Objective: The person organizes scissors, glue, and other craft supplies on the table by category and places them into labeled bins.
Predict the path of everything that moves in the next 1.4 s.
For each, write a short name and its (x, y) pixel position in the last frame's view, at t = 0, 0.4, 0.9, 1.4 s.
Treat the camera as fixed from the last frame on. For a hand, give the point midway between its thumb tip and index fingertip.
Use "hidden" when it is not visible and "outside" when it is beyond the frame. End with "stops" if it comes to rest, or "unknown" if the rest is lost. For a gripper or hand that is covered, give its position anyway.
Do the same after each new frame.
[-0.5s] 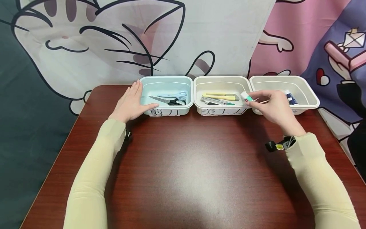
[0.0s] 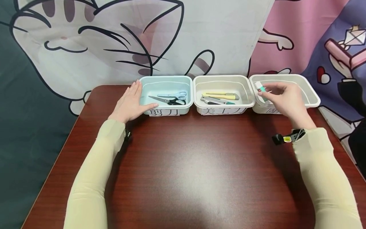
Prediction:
white and green glue stick: (262, 90) (271, 86) (270, 86) (262, 99)
right hand: (261, 90) (269, 84) stops

